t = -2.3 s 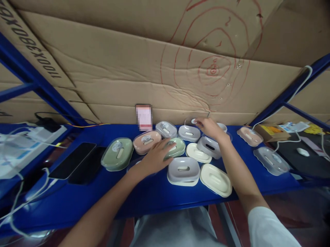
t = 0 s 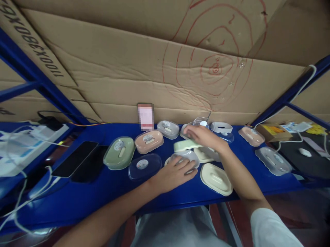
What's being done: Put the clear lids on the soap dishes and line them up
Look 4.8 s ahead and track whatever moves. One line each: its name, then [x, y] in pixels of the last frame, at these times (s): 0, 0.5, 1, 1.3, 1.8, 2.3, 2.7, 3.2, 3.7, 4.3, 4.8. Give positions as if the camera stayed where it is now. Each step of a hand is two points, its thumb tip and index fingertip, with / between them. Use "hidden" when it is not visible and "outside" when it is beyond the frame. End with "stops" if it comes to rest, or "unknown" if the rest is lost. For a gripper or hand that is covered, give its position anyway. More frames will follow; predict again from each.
lavender slotted soap tray: [186, 161] [184, 160] [187, 156] [185, 155] [175, 146] [187, 159] stops
lavender slotted soap tray: [168, 129] [168, 129] [168, 129] [168, 129] [169, 129] [170, 128] [171, 130] [174, 130] [179, 133] stops
green slotted soap tray: [186, 145] [181, 142] [184, 141] [194, 126] [204, 125] stops
green slotted soap tray: [119, 153] [119, 153] [119, 153] [119, 153] [119, 153] [119, 153] [119, 153] [119, 153] [119, 153] [119, 153] [151, 140]
pink slotted soap tray: [149, 141] [149, 141] [149, 141] [149, 141] [145, 140] [157, 141] [157, 140] [161, 139] [176, 124] [182, 123] [176, 125]
clear lid with sticker: [145, 166] [145, 166] [145, 166] [145, 166] [145, 166] [145, 166] [145, 166] [145, 166] [151, 172] hidden hidden
clear lid with sticker: [149, 139] [149, 139] [149, 139] [149, 139] [151, 135] [153, 132] [153, 133] [156, 133] [151, 135] stops
left hand: [189, 174]/[196, 171] [187, 170]/[190, 162] [187, 167]/[189, 154] [186, 165]/[190, 156] [167, 143]/[167, 139] [156, 138]/[152, 130] [154, 145]/[158, 140] [160, 142]/[161, 136] [152, 178]/[158, 158] [162, 146]/[158, 130] [148, 139]/[145, 130]
right hand: [188, 133]/[182, 134] [186, 150]/[180, 145] [185, 138]/[185, 141] [200, 119]/[197, 114] [173, 127]/[173, 120] [167, 136]/[170, 135] [170, 134]/[176, 134] [174, 131]/[170, 126] [179, 127]/[176, 121] [179, 134]/[172, 125] [166, 141]/[156, 127]

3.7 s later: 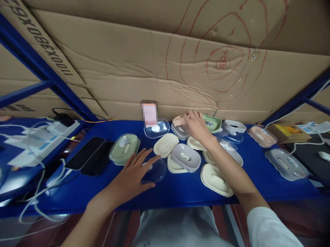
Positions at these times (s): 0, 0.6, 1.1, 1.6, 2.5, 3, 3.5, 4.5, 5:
lavender slotted soap tray: [186, 157] [186, 157] [186, 157] [186, 157] [186, 157] [186, 157] [186, 157] [193, 145] [190, 143]
lavender slotted soap tray: [287, 164] [287, 164] [287, 164] [287, 164] [287, 164] [287, 164] [287, 164] [287, 164] [246, 163]
green slotted soap tray: [125, 149] [125, 149] [154, 137] [186, 115] [192, 117] [194, 119] stops
cream soap dish base: [217, 180] [217, 180] [217, 180] [217, 180] [217, 180] [217, 180] [220, 179] [205, 178] [202, 169]
cream soap dish base: hidden hidden hidden [186, 117] [194, 116] [197, 118] [197, 122] stops
clear lid with sticker: [153, 170] hidden hidden hidden hidden hidden [159, 148] stops
left hand: [155, 175]/[161, 156] [166, 144]/[161, 128] [151, 137]/[149, 128] [178, 107]/[179, 107] [191, 128]/[186, 108] [187, 142]/[188, 127] [218, 190]/[225, 182] [205, 170]/[208, 157] [205, 188]/[210, 177]
right hand: [183, 125]/[180, 118] [182, 132]/[175, 123] [169, 139]/[159, 125] [193, 116]/[189, 108] [197, 115]/[198, 108] [199, 125]/[198, 120] [246, 97]/[240, 93] [207, 175]/[204, 163] unknown

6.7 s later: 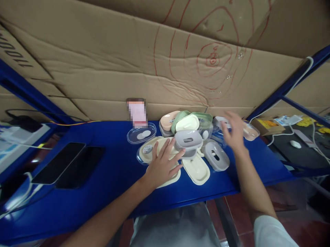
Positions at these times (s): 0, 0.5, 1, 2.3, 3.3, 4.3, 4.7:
lavender slotted soap tray: [188, 141] [188, 141] [188, 141] [188, 141] [190, 152] [167, 190] [168, 192]
pink slotted soap tray: [250, 131] [245, 123] [175, 151] [199, 109] [201, 117] stops
cream soap dish base: [168, 175] [168, 175] [168, 175] [168, 175] [168, 175] [167, 206] hidden
cream soap dish base: [166, 146] [164, 149] hidden hidden [148, 164] stops
cream soap dish base: hidden hidden hidden [172, 145] [112, 178] [108, 180] [108, 180]
left hand: [180, 163]/[184, 151] [178, 161]/[179, 146] [183, 168]/[161, 136] [176, 157]/[177, 149] [121, 196]/[124, 183] [163, 206]/[165, 191] [162, 207]/[167, 191]
right hand: [221, 126]/[220, 118] [244, 121]/[246, 120] [183, 165]/[178, 148] [200, 114]/[197, 110] [184, 181]/[185, 164] [182, 204]/[173, 199] [183, 206]/[175, 197]

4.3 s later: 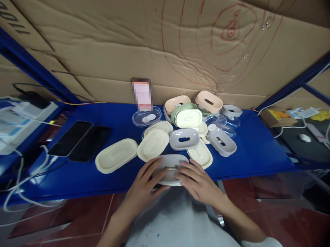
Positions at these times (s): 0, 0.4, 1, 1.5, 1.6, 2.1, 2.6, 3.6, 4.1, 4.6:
lavender slotted soap tray: [184, 139] [184, 139] [184, 139] [184, 139] [184, 139] [184, 139] [184, 139] [184, 161] [191, 155] [195, 150]
lavender slotted soap tray: [171, 169] [172, 170] [174, 170] [172, 171] [172, 172] [174, 169] [238, 142] [246, 142] stops
cream soap dish base: [200, 154] [200, 154] [200, 154] [200, 154] [200, 154] [200, 154] [200, 154] hidden hidden [183, 159]
cream soap dish base: [153, 145] [153, 145] [153, 145] [153, 145] [153, 145] [153, 145] [152, 145] [150, 156] [150, 156] [149, 160]
clear lid with sticker: [213, 126] [213, 126] [218, 145] [171, 169] [171, 170] [175, 167] [238, 140] [247, 140] stops
left hand: [166, 183]/[168, 170] [165, 183]/[171, 171] [165, 185]/[165, 168] [166, 185]/[166, 168] [166, 184]/[166, 168] [167, 183]/[168, 167] [159, 170]/[158, 157] [150, 169]/[155, 164] [162, 173]/[168, 165] [177, 169]/[183, 155]
right hand: [184, 182]/[176, 177] [185, 184]/[178, 176] [223, 147]/[216, 135] [171, 167]/[168, 158] [173, 183]/[168, 164] [180, 187]/[171, 170] [233, 158]/[245, 145] [191, 173]/[189, 167] [188, 169]/[186, 158] [192, 165]/[189, 153]

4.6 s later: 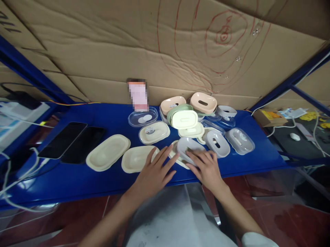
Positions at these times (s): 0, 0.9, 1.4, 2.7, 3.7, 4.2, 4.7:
lavender slotted soap tray: [191, 150] [181, 154] [183, 153] [264, 149] [259, 144] stops
lavender slotted soap tray: [217, 143] [217, 143] [217, 143] [217, 143] [173, 163] stops
cream soap dish base: [140, 159] [140, 159] [140, 159] [150, 167] [169, 175] hidden hidden
clear lid with sticker: [151, 132] [154, 131] [182, 150] [265, 147] [259, 142] stops
left hand: [173, 169]/[179, 155] [156, 139]/[157, 130] [179, 166]/[183, 157] [154, 179]/[159, 168] [168, 175]/[171, 162] stops
right hand: [188, 165]/[185, 154] [187, 167]/[182, 152] [189, 166]/[187, 148] [259, 153]/[272, 147] [182, 176]/[175, 170] [191, 124]/[186, 112] [198, 117]/[192, 110]

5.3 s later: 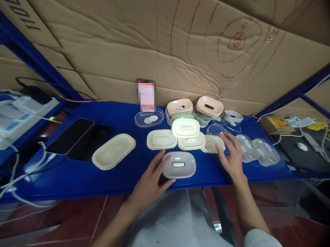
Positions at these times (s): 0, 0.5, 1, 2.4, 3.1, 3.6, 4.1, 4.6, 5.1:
lavender slotted soap tray: [178, 165] [176, 164] [178, 165] [250, 127] [255, 128] stops
cream soap dish base: [162, 139] [162, 139] [162, 139] [160, 153] [165, 157] [168, 157] stops
clear lid with sticker: [218, 135] [178, 163] [180, 164] [250, 126] [255, 127] stops
clear lid with sticker: [149, 118] [149, 118] [149, 118] [149, 118] [150, 124] [155, 139] [152, 138] [151, 138] [149, 136]
clear lid with sticker: hidden hidden hidden [150, 117] [150, 122] [151, 127] [144, 124] stops
left hand: [171, 177]/[171, 157] [171, 177]/[167, 153] [171, 177]/[170, 155] [166, 165]/[166, 159] [145, 135]/[149, 132] [143, 135]/[139, 126] [150, 144]/[151, 139] [143, 131]/[146, 125] [117, 161]/[117, 150]
right hand: [215, 145]/[216, 134] [183, 179]/[173, 168] [183, 180]/[175, 168] [249, 121]/[254, 117] [170, 175]/[162, 165] [171, 171]/[166, 163] [172, 171]/[167, 164] [172, 170]/[167, 162] [191, 148]/[184, 137]

